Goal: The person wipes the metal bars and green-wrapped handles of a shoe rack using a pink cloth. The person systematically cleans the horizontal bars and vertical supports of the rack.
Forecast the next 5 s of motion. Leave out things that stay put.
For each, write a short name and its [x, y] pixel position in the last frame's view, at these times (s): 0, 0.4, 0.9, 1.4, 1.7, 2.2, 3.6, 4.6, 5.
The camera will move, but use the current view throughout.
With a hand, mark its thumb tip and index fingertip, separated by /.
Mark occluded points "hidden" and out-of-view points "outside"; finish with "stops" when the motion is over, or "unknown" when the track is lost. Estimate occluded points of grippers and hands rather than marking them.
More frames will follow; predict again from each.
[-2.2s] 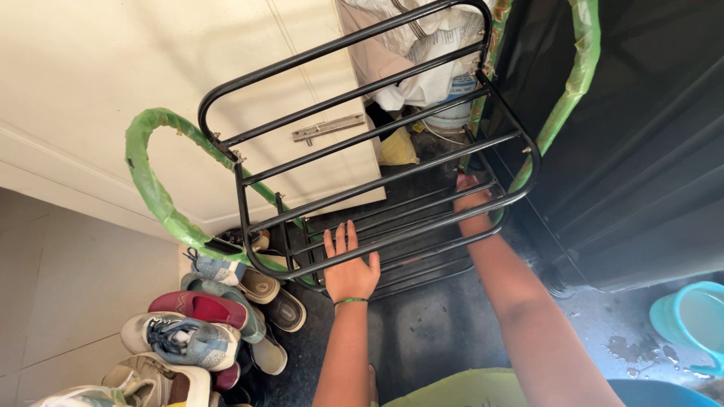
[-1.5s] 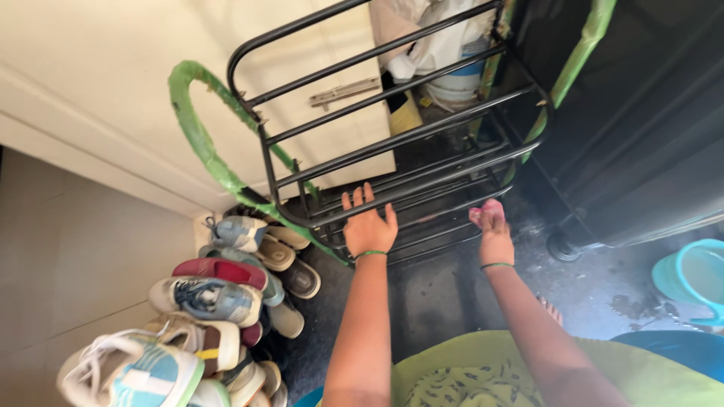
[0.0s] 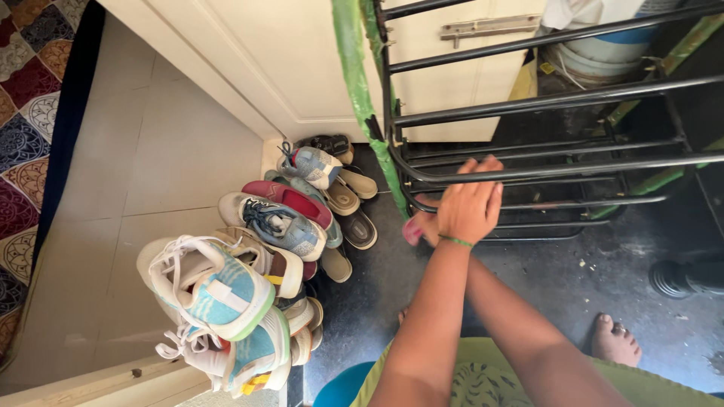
pink cloth: [413, 231] [415, 196] [534, 211] [458, 214] [544, 214] [518, 183] [554, 211] [554, 163] [444, 185]
left hand: [500, 187]/[500, 166] [469, 199]/[469, 178] [425, 227]/[407, 204] [434, 222]/[417, 202] [445, 213]/[429, 191] [456, 213]/[437, 191] [467, 220]/[429, 194] [452, 246]/[444, 223] [455, 249]/[439, 229]
right hand: [417, 210]/[419, 194] [412, 226]/[408, 203] [539, 238]/[528, 228] [461, 241]/[449, 232] [551, 224]/[536, 224] [508, 197]/[505, 183] [552, 236]/[540, 210] [540, 184]/[548, 165] [442, 197]/[432, 186]

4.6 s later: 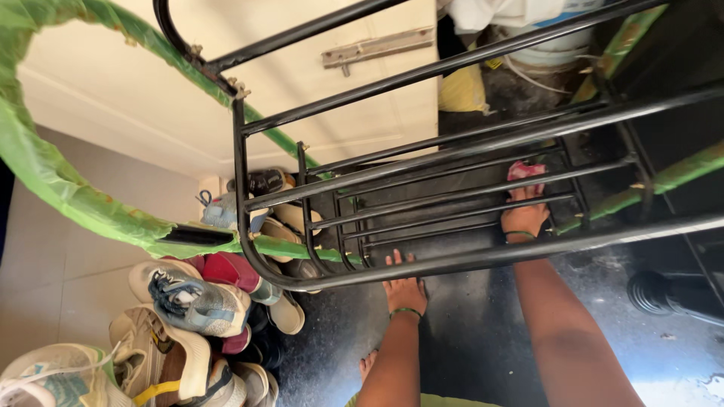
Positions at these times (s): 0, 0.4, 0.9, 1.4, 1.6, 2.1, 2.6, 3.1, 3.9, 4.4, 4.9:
pink cloth: [525, 173] [403, 213] [364, 233] [464, 231] [489, 215] [525, 211] [523, 164] [502, 236] [534, 249] [479, 253] [362, 269]
left hand: [422, 281]/[410, 255] [426, 284]/[405, 262] [405, 286]/[392, 267] [395, 286]/[392, 269] [417, 290]/[400, 268] [434, 300]/[414, 272] [436, 295]/[412, 274] [434, 296]/[413, 265] [429, 299]/[407, 266] [417, 300]/[405, 268] [357, 299]/[348, 289]
right hand: [512, 199]/[518, 176] [402, 227]/[389, 216] [360, 252]/[355, 241] [451, 235]/[446, 239] [471, 233]/[472, 214] [512, 217]/[507, 215] [521, 184]/[525, 161] [505, 260]/[499, 239] [515, 263]/[535, 243] [469, 274]/[470, 261] [368, 285]/[360, 266]

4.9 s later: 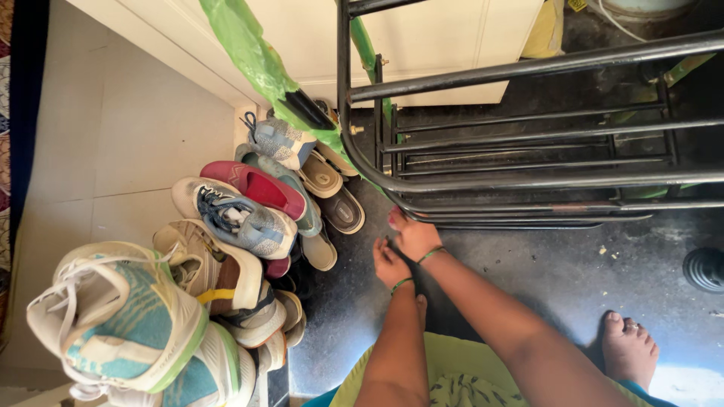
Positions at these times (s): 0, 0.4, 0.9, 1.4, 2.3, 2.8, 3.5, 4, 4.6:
pink cloth: [396, 218] [428, 229] [536, 256] outside [574, 106] hidden hidden hidden outside
black metal shoe rack with green handles: [520, 113] [520, 113] [520, 113] [520, 113] [520, 113] [585, 134] outside outside outside
left hand: [386, 247]/[377, 238] [390, 236]/[374, 226] [485, 246]/[464, 239] [617, 205]/[580, 140] [562, 181]/[527, 131] [640, 277]/[552, 275] [527, 286]/[531, 287] [593, 183]/[595, 148] [525, 202]/[513, 148]
right hand: [400, 235]/[394, 215] [429, 246]/[427, 238] [558, 270]/[540, 261] outside [602, 148]/[567, 100] unknown

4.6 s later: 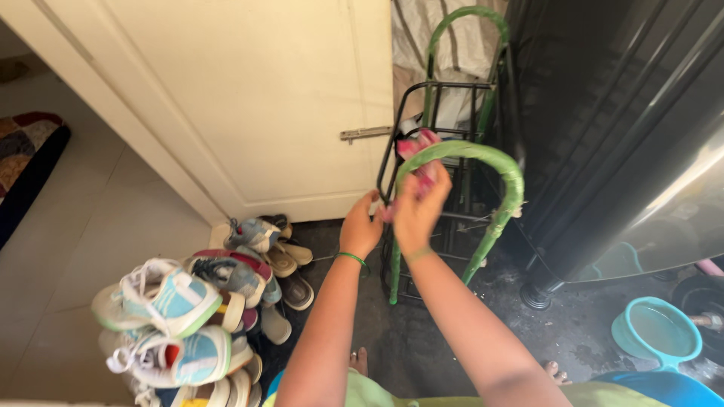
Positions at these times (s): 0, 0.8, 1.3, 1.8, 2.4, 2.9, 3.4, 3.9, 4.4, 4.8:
pink cloth: [417, 156] [403, 198] [483, 140] [510, 192] [474, 253] [486, 251] [424, 198] [442, 197] [462, 236] [427, 244]
left hand: [383, 204]/[377, 187] [389, 227]/[399, 197] [410, 216]/[403, 202] [401, 210]/[393, 197] [403, 207]/[396, 192] [413, 224]/[402, 189] [409, 224]/[398, 191] [408, 231]/[398, 193] [408, 227]/[400, 192] [410, 234]/[400, 192]
right hand: [411, 178]/[434, 162] [403, 234]/[384, 210] [491, 182]/[473, 155] [496, 225]/[490, 204] [470, 278]/[460, 257] [481, 272]/[470, 250] [422, 227]/[410, 200] [428, 229]/[432, 193] [463, 265]/[452, 234] [427, 266]/[415, 240]

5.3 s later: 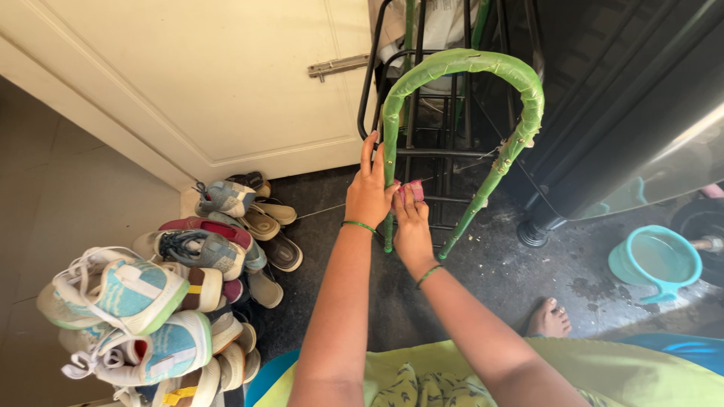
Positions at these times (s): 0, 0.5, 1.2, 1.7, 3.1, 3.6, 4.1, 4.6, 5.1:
pink cloth: [411, 192] [455, 218] [417, 221] [435, 226] [416, 239] [511, 177] [504, 134] [487, 186] [486, 163]
black metal shoe rack with green handles: [450, 113] [456, 114] [453, 116] [452, 122] [465, 134] [443, 120] [461, 118] [462, 109] [453, 109]
left hand: [397, 187]/[382, 141] [411, 186]/[386, 139] [393, 210]/[388, 205] [395, 211]/[389, 206] [397, 210]/[392, 207] [392, 202]/[364, 184] [495, 96]/[490, 35] [496, 93]/[482, 45] [486, 94]/[479, 51]
right hand: [411, 229]/[400, 191] [454, 242]/[452, 214] [425, 242]/[414, 219] [427, 241]/[430, 222] [422, 251]/[408, 238] [509, 194]/[511, 186] [497, 157]/[503, 135] [484, 198]/[492, 176] [474, 174]/[509, 158]

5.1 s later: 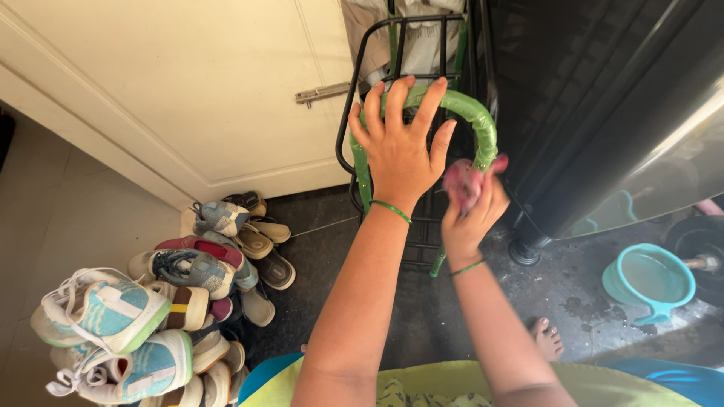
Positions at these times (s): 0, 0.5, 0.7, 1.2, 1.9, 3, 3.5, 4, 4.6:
pink cloth: [466, 181] [455, 224] [489, 169] [454, 225] [447, 241] [437, 271] [445, 256] [478, 86] [382, 179]
left hand: [451, 119]/[441, 80] [452, 119]/[442, 82] [450, 117]/[442, 82] [452, 112]/[445, 78] [422, 249]/[422, 212] [433, 232]/[427, 211] [432, 237]/[432, 210] [439, 238]/[435, 206] [417, 229]/[409, 216]
right hand: [455, 192]/[487, 176] [465, 213]/[477, 196] [482, 170]/[515, 150] [448, 229]/[466, 218] [445, 242]/[471, 224] [434, 268]/[446, 258] [455, 247]/[457, 240] [464, 104]/[476, 52] [398, 217]/[359, 193]

